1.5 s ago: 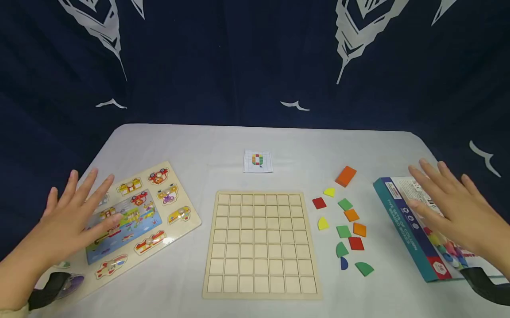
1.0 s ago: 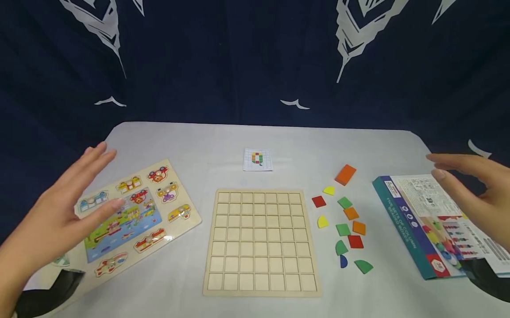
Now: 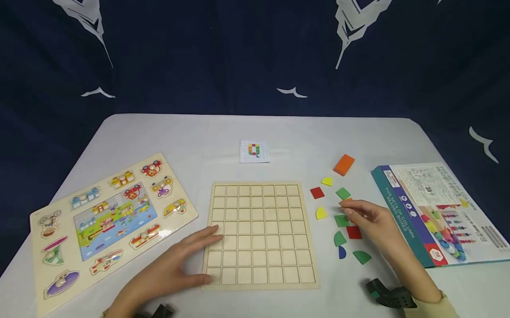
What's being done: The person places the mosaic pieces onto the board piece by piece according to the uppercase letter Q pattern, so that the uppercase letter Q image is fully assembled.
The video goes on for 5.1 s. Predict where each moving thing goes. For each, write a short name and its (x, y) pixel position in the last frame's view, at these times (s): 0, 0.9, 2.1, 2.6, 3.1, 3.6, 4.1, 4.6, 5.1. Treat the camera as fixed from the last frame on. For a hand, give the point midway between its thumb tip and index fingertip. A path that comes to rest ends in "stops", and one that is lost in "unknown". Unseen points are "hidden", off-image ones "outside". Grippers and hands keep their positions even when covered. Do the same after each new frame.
green square tile: (342, 221) (342, 221) (337, 214) (280, 203) (273, 207) (271, 213) stops
left hand: (223, 259) (222, 272) (222, 272) unknown
right hand: (348, 208) (346, 217) (343, 209) (291, 200) (282, 203) (280, 209) (280, 207) (342, 209) (349, 201)

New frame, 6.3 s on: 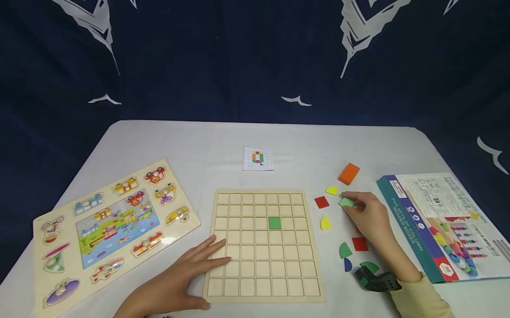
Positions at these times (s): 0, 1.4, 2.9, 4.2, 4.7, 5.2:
green square tile: (346, 202) (275, 233) stops
green quarter-circle tile: (345, 251) (345, 251) (345, 251) (347, 248) (332, 235) (293, 242)
right hand: (350, 201) (286, 233) (336, 224) (351, 251) (335, 237) (300, 243)

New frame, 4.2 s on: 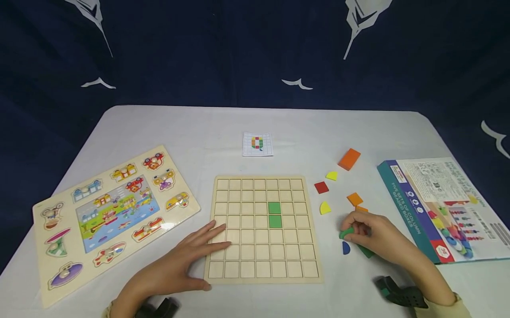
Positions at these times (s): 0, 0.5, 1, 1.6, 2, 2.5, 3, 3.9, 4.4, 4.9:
green quarter-circle tile: (346, 233) (331, 221) (292, 228) (275, 239) stops
right hand: (350, 236) (334, 223) (299, 228) (285, 239) (283, 240) (282, 236) (278, 237) stops

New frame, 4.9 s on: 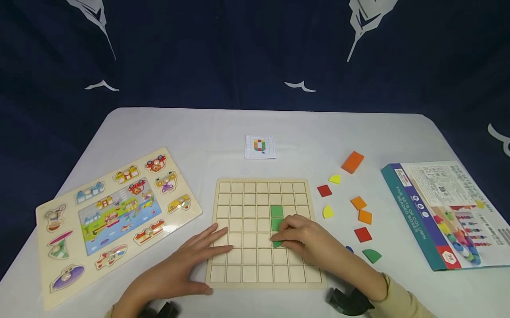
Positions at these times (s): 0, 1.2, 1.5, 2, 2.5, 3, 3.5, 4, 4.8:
red square tile: (324, 191) (324, 191) (324, 191) (323, 191) (325, 193) (302, 198) (267, 229) (264, 238) (264, 240)
right hand: (282, 244) (332, 181) (330, 184) (330, 189) (332, 192) (313, 196) (278, 226) (273, 236) (276, 232)

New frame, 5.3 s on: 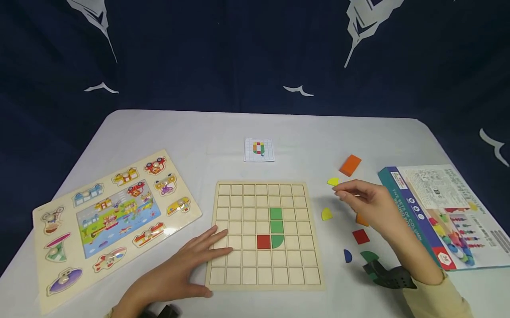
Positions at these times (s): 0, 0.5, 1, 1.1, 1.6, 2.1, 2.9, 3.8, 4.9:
red square tile: (360, 237) (360, 237) (360, 234) (360, 233) (352, 223) (288, 187) (262, 200) stops
right hand: (341, 194) (365, 233) (367, 237) (366, 237) (360, 221) (299, 186) (270, 197) (320, 190) (330, 217)

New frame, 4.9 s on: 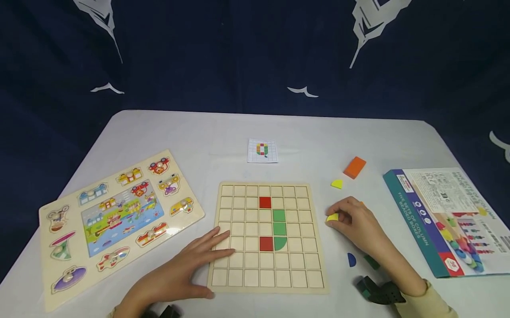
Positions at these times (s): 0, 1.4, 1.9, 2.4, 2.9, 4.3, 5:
yellow quarter-circle tile: (332, 217) (325, 209) (289, 197) (280, 197) (277, 203) stops
right hand: (334, 220) (328, 207) (291, 197) (286, 196) (282, 199) (304, 189) (364, 204)

